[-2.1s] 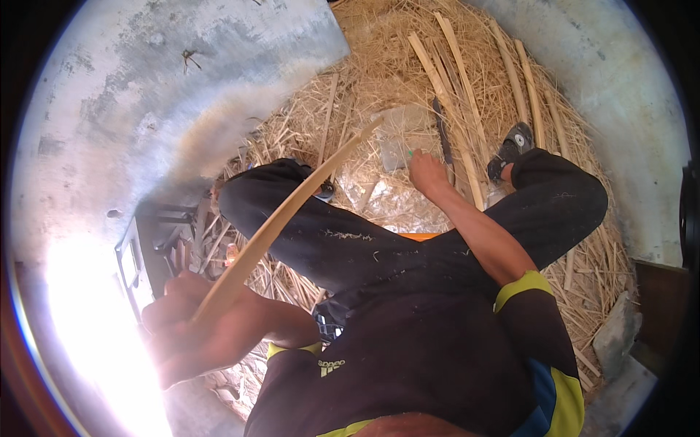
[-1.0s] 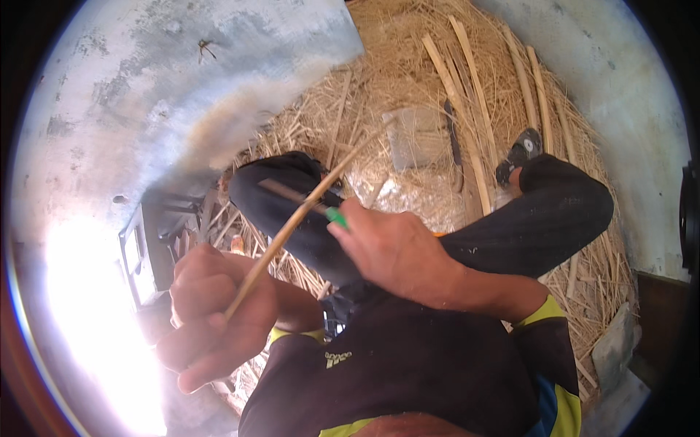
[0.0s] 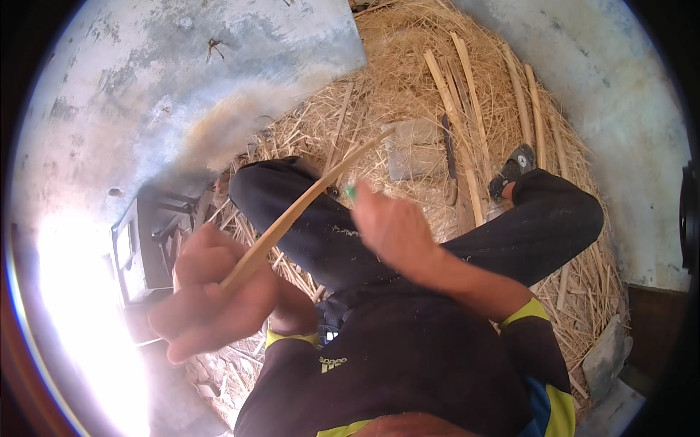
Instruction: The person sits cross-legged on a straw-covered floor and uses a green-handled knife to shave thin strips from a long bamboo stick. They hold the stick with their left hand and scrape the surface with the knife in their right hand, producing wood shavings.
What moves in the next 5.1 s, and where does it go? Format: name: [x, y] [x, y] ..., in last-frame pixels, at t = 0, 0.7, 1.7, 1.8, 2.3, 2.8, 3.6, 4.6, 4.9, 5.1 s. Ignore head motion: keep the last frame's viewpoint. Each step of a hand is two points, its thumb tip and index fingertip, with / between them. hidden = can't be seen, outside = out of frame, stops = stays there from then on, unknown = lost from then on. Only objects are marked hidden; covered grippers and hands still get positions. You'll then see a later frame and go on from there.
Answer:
long flat bamboo strip: [297, 208] [301, 203] [293, 204] [294, 201] [278, 197] [284, 199] [290, 202] [299, 186] [298, 195] [304, 194]
green-handled knife: [347, 190] [351, 161] [378, 136] [373, 141] [317, 196] [316, 195] [362, 172] [367, 179] [367, 187] [348, 184]
left hand: [165, 346]/[196, 285] [167, 352]/[194, 286] [146, 315]/[178, 254] [153, 314]/[179, 251] [145, 331]/[179, 273] [166, 330]/[193, 271] [166, 262]/[177, 248] [146, 316]/[185, 263] [149, 344]/[188, 287] [154, 353]/[200, 288]
right hand: [351, 209]/[366, 204] [370, 176]/[376, 170] [394, 146]/[400, 149] [424, 174]/[430, 174] [331, 210]/[337, 197] [327, 217]/[340, 209] [359, 189]/[369, 184] [380, 195]/[386, 188] [366, 201]/[376, 196] [348, 215]/[362, 207]

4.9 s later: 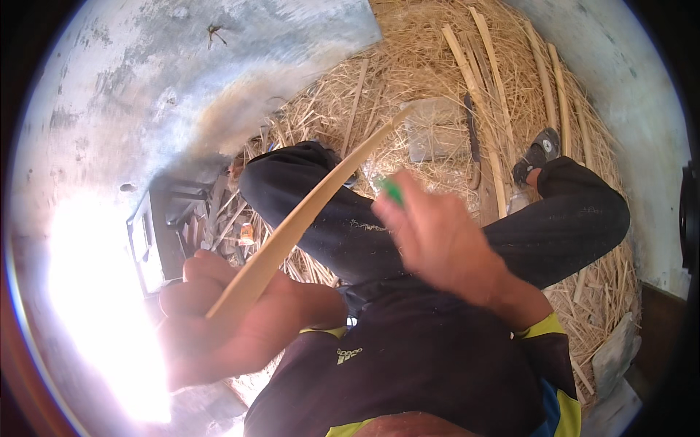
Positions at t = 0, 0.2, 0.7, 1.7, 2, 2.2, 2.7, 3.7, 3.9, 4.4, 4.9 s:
long flat bamboo strip: [306, 211] [311, 218] hidden hidden hidden hidden hidden [314, 220] [317, 216] [315, 189] [303, 201]
green-handled knife: [386, 185] [365, 182] [342, 186] [349, 166] [371, 153] [366, 137] [425, 145] [346, 207] [372, 178] [346, 164] [376, 153]
left hand: [163, 389]/[192, 327] [170, 404]/[204, 336] unknown
right hand: [385, 202]/[397, 193] [366, 217]/[382, 206] [347, 210]/[360, 199] [371, 181]/[379, 167] [392, 164]/[392, 154] [395, 159]/[393, 148] [420, 149]/[426, 140] [365, 218]/[380, 206] [374, 194]/[389, 188] [359, 180]/[371, 168] [381, 171]/[385, 162]

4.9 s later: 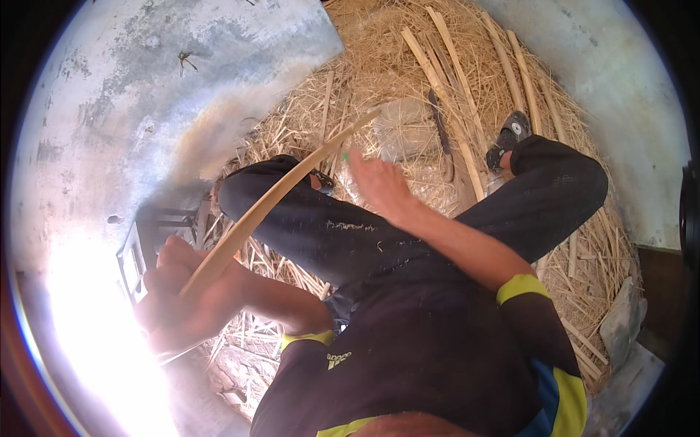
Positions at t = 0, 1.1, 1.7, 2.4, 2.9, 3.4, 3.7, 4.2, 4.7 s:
long flat bamboo strip: [272, 197] [279, 202] [269, 195] [265, 199] [260, 204] [240, 207] [249, 213] [255, 228] [262, 202]
green-handled knife: [345, 156] [353, 131] [353, 129] [288, 207] [276, 219] [281, 208] [295, 201] [299, 204] [273, 215]
left hand: [143, 352]/[180, 298] [157, 365]/[200, 305] [135, 334]/[178, 271] [142, 351]/[191, 292] [134, 335]/[179, 281] [150, 353]/[191, 285] [151, 354]/[195, 286] [163, 356]/[197, 284] [144, 343]/[181, 273]
right hand: [352, 172]/[355, 164] [367, 138]/[370, 136] [355, 137]/[357, 128] [303, 221]/[307, 197] [301, 226]/[314, 213] [298, 232]/[304, 213] [312, 220]/[320, 204] [321, 217]/[325, 200] [294, 235]/[307, 219]

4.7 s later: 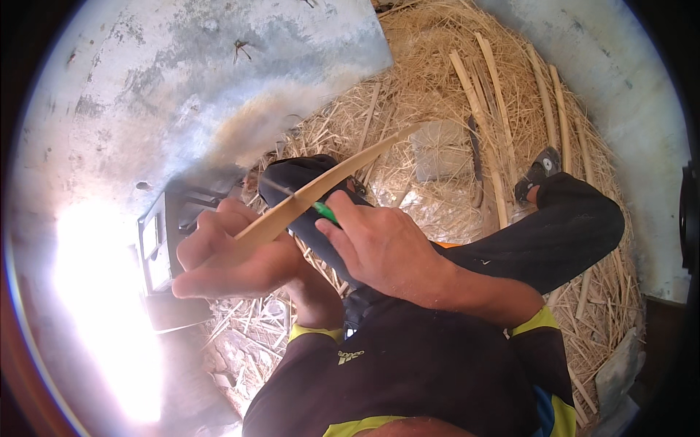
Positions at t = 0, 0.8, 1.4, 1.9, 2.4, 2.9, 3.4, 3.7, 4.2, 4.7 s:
long flat bamboo strip: [315, 189] [321, 191] [328, 188] [322, 183] [329, 198] [322, 199] [322, 194] [308, 200] [319, 193] [324, 181]
green-handled knife: [315, 205] [376, 181] [389, 177] [409, 169] [353, 211] [353, 194] [356, 184] [381, 177] [378, 170] [407, 147]
left hand: [171, 295]/[224, 238] [194, 326]/[216, 255] [192, 321]/[213, 263] [193, 265]/[151, 264] [215, 358]/[241, 283] [205, 347]/[246, 275] [199, 337]/[237, 269] [186, 327]/[225, 271] [193, 330]/[227, 268] [180, 312]/[217, 258]
right hand: [332, 227]/[346, 215] [367, 204]/[382, 197] [386, 188]/[394, 182] [414, 185]/[419, 178] [370, 215]/[380, 209] [365, 209]/[379, 205] [365, 195]/[380, 192] [382, 191]/[394, 189] [392, 180]/[400, 176] [414, 156]/[420, 156]

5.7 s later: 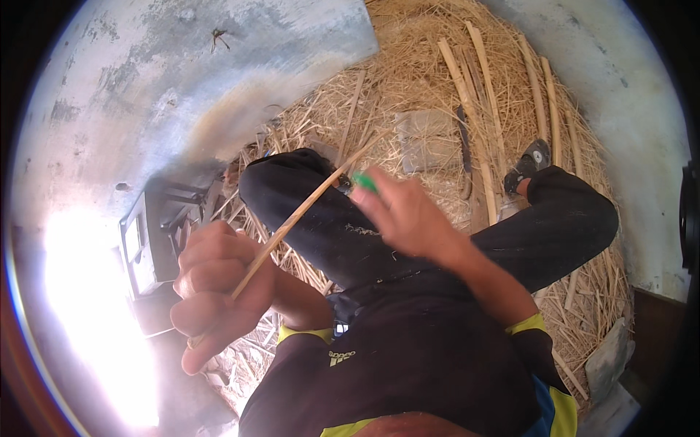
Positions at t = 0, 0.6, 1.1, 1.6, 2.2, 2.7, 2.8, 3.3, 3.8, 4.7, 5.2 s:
long flat bamboo strip: [296, 215] [307, 195] [303, 194] [307, 200] [303, 190] [315, 174] [299, 169] [313, 185] [287, 194] [311, 206] [314, 195]
green-handled knife: [358, 178] [349, 178] [360, 170] [346, 165] [394, 145] [391, 135] [388, 133] [400, 132] [383, 124] [343, 199] [372, 176]
left hand: [192, 374]/[221, 297] [173, 350]/[202, 280] [174, 331]/[193, 267] [173, 354]/[205, 283] [152, 332]/[193, 261] [161, 315]/[193, 248] [136, 299]/[179, 236] [160, 340]/[211, 270] [143, 310]/[200, 252] [195, 359]/[229, 287] [186, 360]/[220, 288]
right hand: [364, 192]/[370, 181] [348, 202]/[363, 196] [360, 192]/[371, 187] [365, 179]/[371, 168] [405, 155]/[409, 152] [401, 148]/[404, 142] [398, 149]/[402, 145] [395, 138]/[401, 135] [400, 139]/[400, 136] [350, 221]/[361, 211] [367, 200]/[379, 192]

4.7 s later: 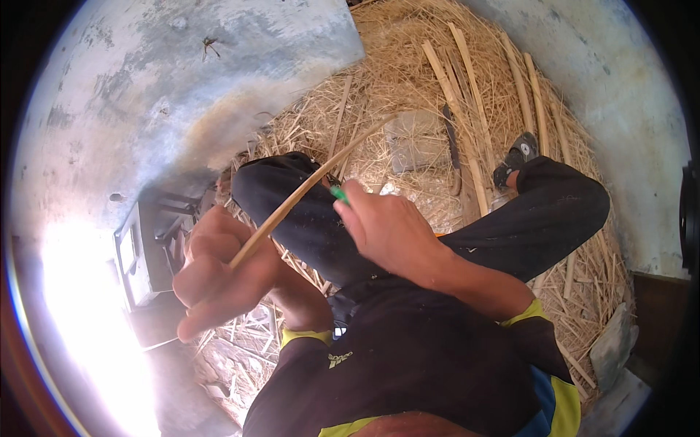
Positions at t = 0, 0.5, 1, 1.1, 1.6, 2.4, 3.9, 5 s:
long flat bamboo strip: [303, 188] [306, 181] [306, 177] [305, 181] [304, 176] [308, 175] [314, 191] [319, 194]
green-handled knife: [334, 190] [362, 169] [342, 182] [336, 195] [340, 186] [357, 161] [325, 218] [337, 219]
left hand: [188, 344]/[224, 272] [179, 346]/[214, 273] [179, 343]/[214, 271] [182, 343]/[216, 271] [171, 331]/[220, 263] [172, 328]/[226, 267] [276, 325]/[255, 269] [271, 356]/[256, 280]
right hand: [342, 211]/[352, 201] [358, 191]/[369, 183] [348, 208]/[363, 199] [343, 220]/[356, 210] [342, 221]/[357, 214] [356, 186]/[367, 178] [349, 231]/[365, 224] [358, 224]/[374, 218]

